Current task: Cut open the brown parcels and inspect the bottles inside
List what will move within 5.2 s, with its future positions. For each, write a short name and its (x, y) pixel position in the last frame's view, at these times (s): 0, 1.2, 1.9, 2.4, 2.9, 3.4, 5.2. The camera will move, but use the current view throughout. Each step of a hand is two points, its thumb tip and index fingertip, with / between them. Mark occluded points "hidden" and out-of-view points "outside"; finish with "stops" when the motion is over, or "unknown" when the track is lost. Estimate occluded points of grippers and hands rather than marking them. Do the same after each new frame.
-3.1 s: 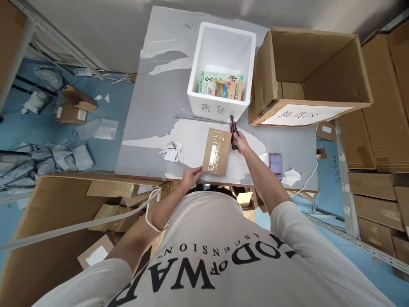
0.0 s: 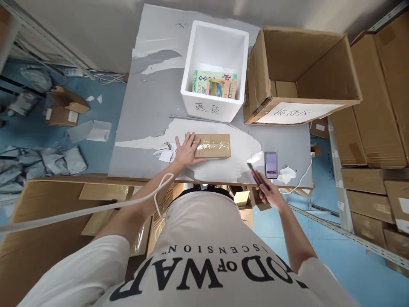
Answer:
red and black utility knife: (258, 182) (235, 173) stops
crumpled printed paper wad: hidden hidden (204, 146) (204, 146) (204, 146) (204, 146) (156, 144)
left hand: (207, 158)/(201, 137) (196, 162)/(206, 155) (198, 162)/(206, 155) (185, 156)/(194, 141) (206, 157)/(203, 155) (202, 164)/(188, 137) (165, 150)/(156, 136)
right hand: (258, 184)/(258, 171) (214, 146)/(210, 136) (217, 127)/(219, 119) (218, 162)/(215, 162) (210, 151)/(211, 150) (215, 162)/(227, 139) (194, 144)/(185, 142)

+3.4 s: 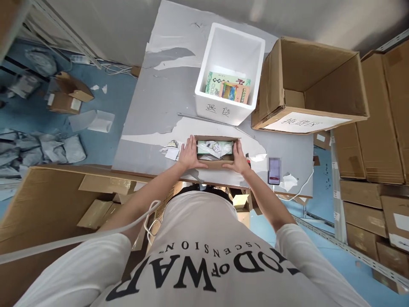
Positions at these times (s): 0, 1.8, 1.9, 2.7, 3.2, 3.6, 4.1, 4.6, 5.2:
brown cardboard parcel: (215, 151) (216, 146) (216, 146) (215, 152) (218, 153) (218, 149) (218, 151) (220, 149) (219, 129)
green and white product box: (215, 148) (215, 148) (215, 148) (215, 148) (215, 148) (215, 148) (219, 147) (207, 140) (228, 166)
crumpled printed paper wad: (214, 149) (165, 143) (152, 133) stops
white packing paper strip: hidden hidden hidden hidden (209, 147) (139, 160) stops
left hand: (208, 166)/(196, 138) (174, 150)/(166, 135) (195, 159)/(198, 149) (203, 169)/(210, 165) (204, 167)/(211, 162) (206, 168)/(211, 160) (203, 165)/(210, 159) (203, 161)/(207, 159) (204, 140)/(209, 135)
right hand: (221, 165)/(234, 143) (204, 146)/(195, 143) (224, 147)/(217, 148) (214, 160)/(211, 161) (212, 143)/(213, 141) (168, 153)/(165, 149) (203, 151)/(198, 147) (209, 150)/(206, 139) (226, 176)/(236, 167)

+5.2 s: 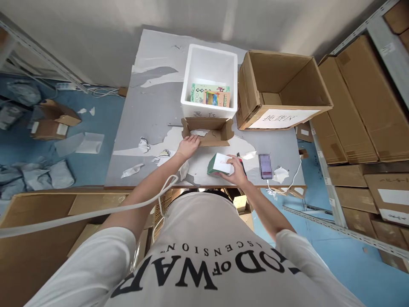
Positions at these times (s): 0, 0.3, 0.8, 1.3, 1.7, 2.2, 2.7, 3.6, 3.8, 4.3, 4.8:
mint green bottle: hidden hidden hidden hidden hidden (219, 169) (219, 169) (215, 165) (218, 162) (231, 135) (225, 145)
left hand: (195, 144)/(200, 140) (204, 168)/(205, 156) (219, 181)/(213, 157) (219, 179)/(213, 156) (217, 168)/(216, 155) (211, 177)/(223, 174) (213, 177)/(213, 172) (217, 172)/(214, 161) (217, 172)/(214, 162) (222, 171)/(206, 150) (229, 170)/(224, 153)
right hand: (219, 174)/(227, 165) (215, 175)/(220, 165) (218, 175)/(216, 166) (223, 150)/(223, 145) (223, 174)/(214, 168) (223, 173)/(224, 174) (221, 172)/(222, 170) (216, 172)/(218, 159) (219, 168)/(220, 156) (253, 138)/(254, 123) (223, 175)/(231, 163)

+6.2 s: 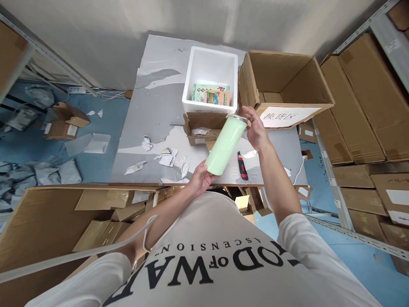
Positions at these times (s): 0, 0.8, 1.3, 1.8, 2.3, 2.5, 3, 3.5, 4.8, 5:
green and white product box: hidden (225, 158) (218, 159) (213, 159) (214, 159) (219, 161) (215, 163) (215, 163) (220, 159) (218, 160)
mint green bottle: (226, 146) (218, 146) (218, 145) (231, 141) (228, 147) (217, 148) (219, 159) (219, 160) hidden hidden
left hand: (209, 166)/(214, 161) (208, 170)/(206, 160) (200, 158)/(218, 167) (221, 171)/(208, 144) (221, 168)/(211, 148) (222, 169)/(214, 149) (220, 171)/(214, 152) (222, 170)/(216, 154) (217, 169)/(217, 163) (217, 169)/(216, 163)

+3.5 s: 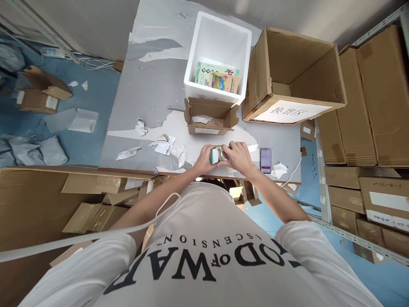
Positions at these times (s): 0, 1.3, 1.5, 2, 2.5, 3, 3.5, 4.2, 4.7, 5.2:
brown cardboard parcel: (211, 115) (211, 115) (211, 115) (211, 115) (211, 115) (211, 115) (211, 115) (209, 139) (209, 141) (211, 145)
green and white product box: (217, 156) (222, 152) (220, 154) (221, 155) (296, 70) (274, 92) hidden hidden hidden hidden
left hand: (223, 164)/(217, 147) (217, 162)/(218, 157) (217, 163)/(217, 156) (217, 166)/(211, 151) (200, 164)/(195, 156) (191, 162)/(186, 158) (190, 140)/(184, 127) (191, 146)/(190, 144) (188, 161)/(188, 153) (188, 148)/(185, 147)
right hand: (216, 163)/(224, 150) (220, 157)/(223, 140) (220, 163)/(216, 152) (221, 163)/(217, 152) (299, 70)/(320, 54) (272, 89)/(278, 97) (246, 124)/(246, 119) (226, 147)/(227, 150) (225, 163)/(226, 158) (233, 151)/(234, 155)

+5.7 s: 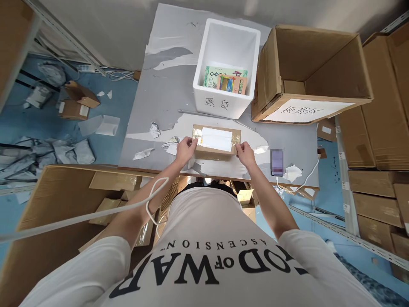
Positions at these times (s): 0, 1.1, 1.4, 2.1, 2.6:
brown cardboard parcel: (216, 142) (214, 151) (211, 151) (213, 151) (216, 151)
red and black utility knife: hidden (226, 141) (207, 145) (216, 147) (250, 154)
left hand: (197, 141)/(195, 145) (206, 163)/(211, 155) (207, 164)/(211, 155) (206, 164)/(210, 156) (203, 162)/(210, 156)
right hand: (236, 145)/(239, 150) (236, 154)/(230, 142) (221, 148)/(205, 145) (228, 153)/(212, 147) (264, 161)/(245, 154)

